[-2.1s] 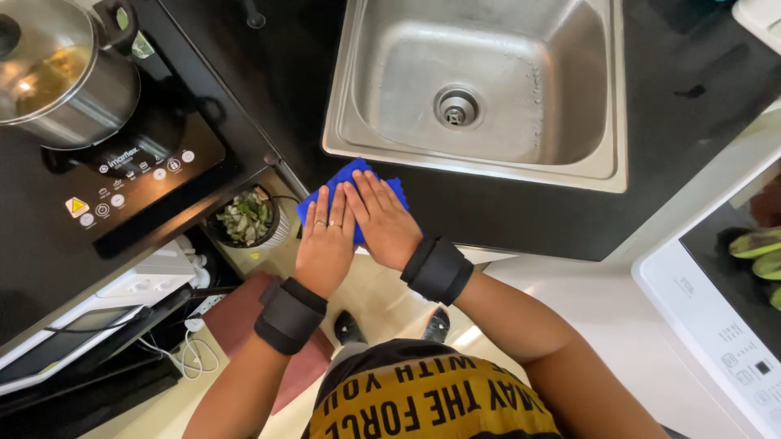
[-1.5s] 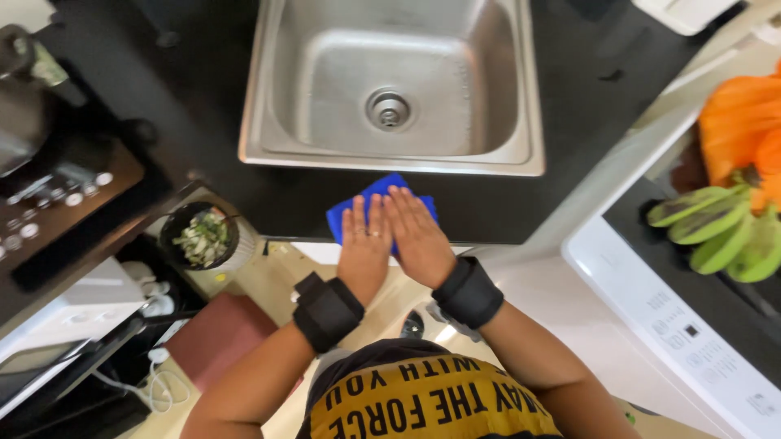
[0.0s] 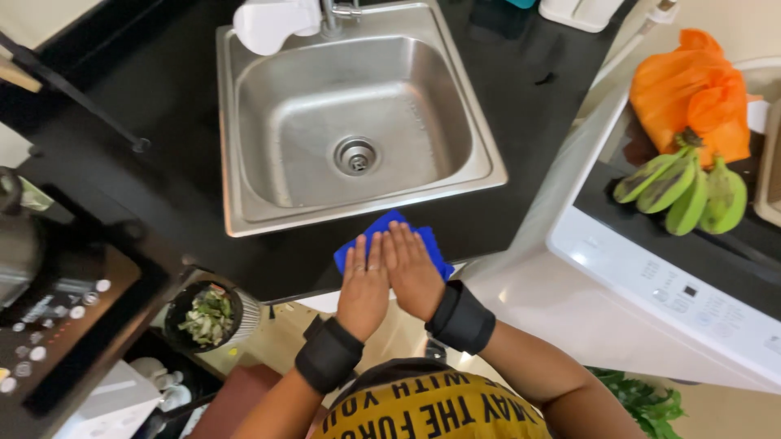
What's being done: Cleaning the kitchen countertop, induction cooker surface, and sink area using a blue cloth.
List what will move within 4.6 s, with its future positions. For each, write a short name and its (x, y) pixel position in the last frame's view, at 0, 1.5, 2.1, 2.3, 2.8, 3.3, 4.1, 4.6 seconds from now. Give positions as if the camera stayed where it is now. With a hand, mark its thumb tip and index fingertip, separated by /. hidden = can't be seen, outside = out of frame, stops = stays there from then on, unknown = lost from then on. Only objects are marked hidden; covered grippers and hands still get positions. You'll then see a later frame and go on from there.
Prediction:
blue cleaning cloth: (393, 252) (473, 205) (505, 143) (512, 126) (564, 60) (561, 63) (479, 158) (355, 201)
left hand: (380, 275)/(381, 240) (457, 237)/(464, 207) unknown
right hand: (396, 272)/(387, 233) (480, 222)/(488, 186) (507, 136)/(516, 121) (526, 116)/(532, 100) (571, 80)/(566, 54) (574, 72)/(571, 47) (486, 165)/(491, 127) (374, 219)/(357, 171)

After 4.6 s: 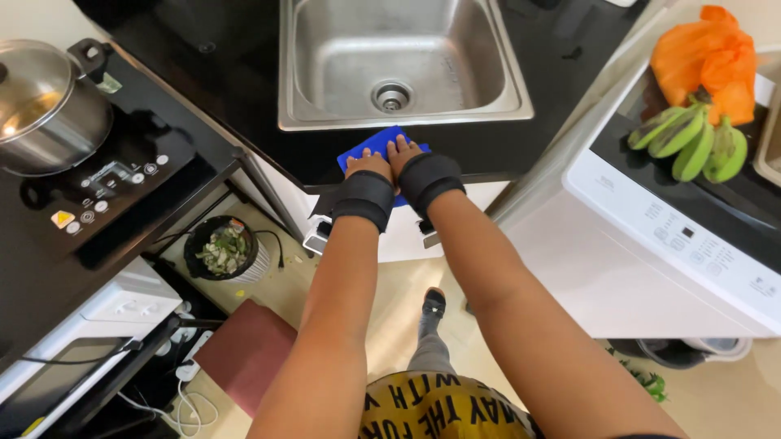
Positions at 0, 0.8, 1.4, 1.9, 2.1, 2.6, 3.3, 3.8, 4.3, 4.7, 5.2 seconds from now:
blue cleaning cloth: (383, 167) (376, 157) (366, 155) (349, 159) (343, 163) (434, 157) (494, 148) (470, 154) (374, 167) (343, 148) (335, 144)
left hand: (396, 193)/(383, 160) (374, 165)/(365, 147) (356, 154)/(349, 142) (343, 161)/(331, 142) (343, 166)/(327, 144) (445, 167)/(425, 135) (515, 157)/(491, 126) (469, 164)/(466, 134) (369, 181)/(363, 147) (349, 176)/(330, 127) (350, 176)/(324, 125)
right hand: (398, 189)/(390, 141) (374, 159)/(369, 130) (365, 153)/(360, 130) (346, 160)/(342, 133) (344, 171)/(336, 142) (438, 167)/(438, 135) (496, 163)/(503, 130) (461, 185)/(477, 133) (377, 191)/(375, 147) (348, 191)/(341, 127) (346, 193)/(334, 122)

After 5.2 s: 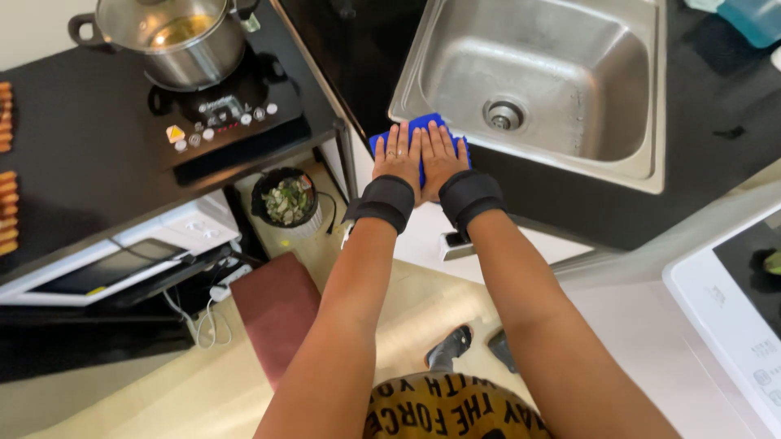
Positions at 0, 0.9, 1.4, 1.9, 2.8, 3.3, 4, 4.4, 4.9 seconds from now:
blue cleaning cloth: (419, 150) (455, 192) (439, 175) (399, 160) (384, 105) (388, 98) (302, 143) (278, 159) (214, 186)
left hand: (421, 186)/(414, 128) (451, 209)/(451, 175) (436, 161)/(428, 142) (392, 150)/(376, 131) (338, 115)/(338, 90) (323, 118)/(330, 88) (284, 168)/(287, 147) (260, 186)/(257, 158) (206, 218)/(194, 190)
right hand: (412, 201)/(424, 127) (452, 223)/(460, 179) (442, 189)/(445, 146) (411, 183)/(392, 133) (373, 114)/(378, 75) (380, 109)/(384, 70) (310, 161)/(305, 139) (284, 178)/(279, 155) (220, 200)/(203, 177)

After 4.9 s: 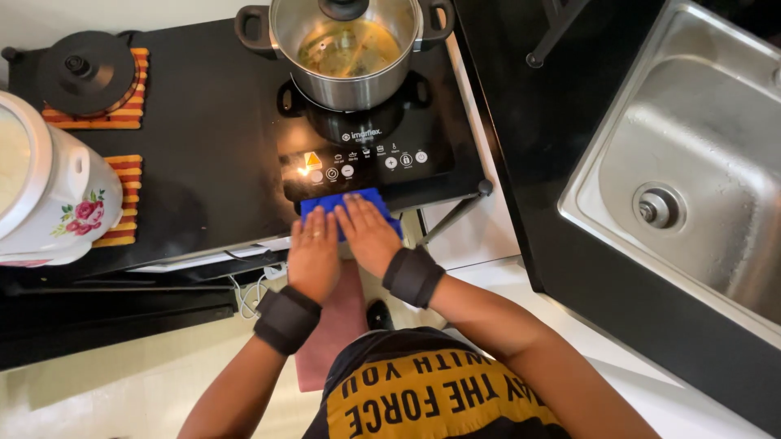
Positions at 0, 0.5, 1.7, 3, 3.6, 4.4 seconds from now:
blue cleaning cloth: (349, 215) (447, 184) (403, 207) (207, 223) (212, 209) (233, 206)
left hand: (331, 246)/(327, 213) (436, 218)/(437, 188) (401, 227)/(402, 197) (212, 212)/(180, 198) (224, 212)/(191, 190) (249, 213)/(216, 183)
right hand: (351, 232)/(342, 204) (445, 216)/(449, 183) (416, 237)/(410, 199) (278, 270)/(241, 233) (257, 264)/(234, 213) (276, 266)/(254, 224)

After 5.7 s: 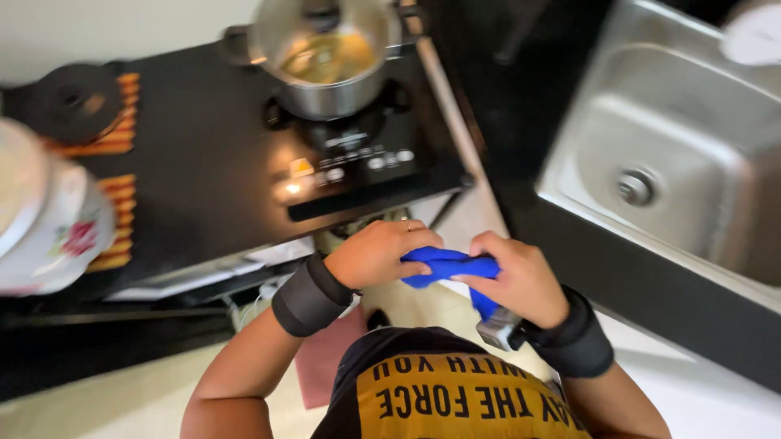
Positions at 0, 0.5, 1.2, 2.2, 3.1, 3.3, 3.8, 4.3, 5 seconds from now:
blue cleaning cloth: (451, 271) (557, 239) (577, 257) (651, 281) (527, 224) (533, 229) (588, 257) (696, 291) (642, 277)
left hand: (427, 275)/(442, 250) (541, 257)/(550, 220) (531, 311)/(565, 246) (612, 296)/(638, 268) (495, 238)/(510, 211) (501, 243)/(516, 216) (552, 276)/(565, 249) (657, 304)/(687, 282) (597, 289)/(611, 270)
right hand: (457, 278)/(474, 254) (579, 283)/(615, 237) (545, 299)/(580, 246) (609, 314)/(655, 265) (500, 257)/(531, 204) (505, 261)/(539, 209) (565, 296)/(599, 241) (687, 330)/(707, 280) (629, 310)/(630, 274)

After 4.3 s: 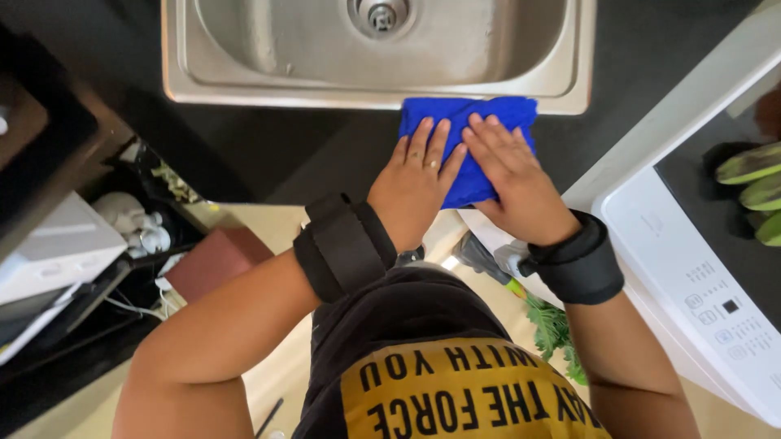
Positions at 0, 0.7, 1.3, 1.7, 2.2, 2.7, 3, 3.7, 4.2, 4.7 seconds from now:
blue cleaning cloth: (467, 149) (381, 174) (245, 147) (260, 172) (435, 198) (515, 209) (454, 205) (331, 214) (362, 215) (473, 206)
left hand: (436, 185)/(458, 142) (338, 215)/(351, 180) (202, 183)/(218, 135) (220, 208)/(234, 160) (403, 225)/(415, 189) (478, 235)/(497, 200) (411, 257)/(426, 204) (316, 273)/(313, 208) (341, 281)/(341, 212) (437, 268)/(453, 203)
right hand: (477, 198)/(466, 133) (382, 222)/(359, 182) (252, 217)/(227, 139) (270, 234)/(248, 168) (434, 246)/(435, 197) (494, 264)/(523, 209) (439, 261)/(451, 202) (325, 288)/(320, 224) (368, 288)/(359, 229) (462, 266)/(476, 209)

